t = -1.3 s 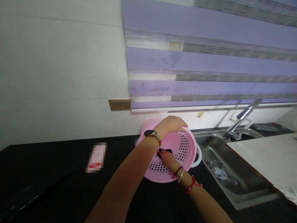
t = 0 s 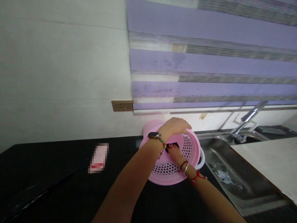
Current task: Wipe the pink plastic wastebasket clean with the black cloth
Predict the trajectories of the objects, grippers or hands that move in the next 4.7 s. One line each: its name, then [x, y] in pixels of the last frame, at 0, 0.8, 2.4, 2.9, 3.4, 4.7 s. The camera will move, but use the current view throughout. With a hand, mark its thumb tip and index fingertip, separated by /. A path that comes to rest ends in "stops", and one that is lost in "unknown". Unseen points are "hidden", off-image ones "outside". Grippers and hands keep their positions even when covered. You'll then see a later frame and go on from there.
black cloth: [172, 147] [165, 155] [168, 153] [171, 150] stops
right hand: [164, 153]/[165, 150] [156, 159]/[156, 155] [165, 158]/[161, 155] [163, 157]/[164, 154] [166, 155]/[165, 153] [163, 157]/[163, 153]

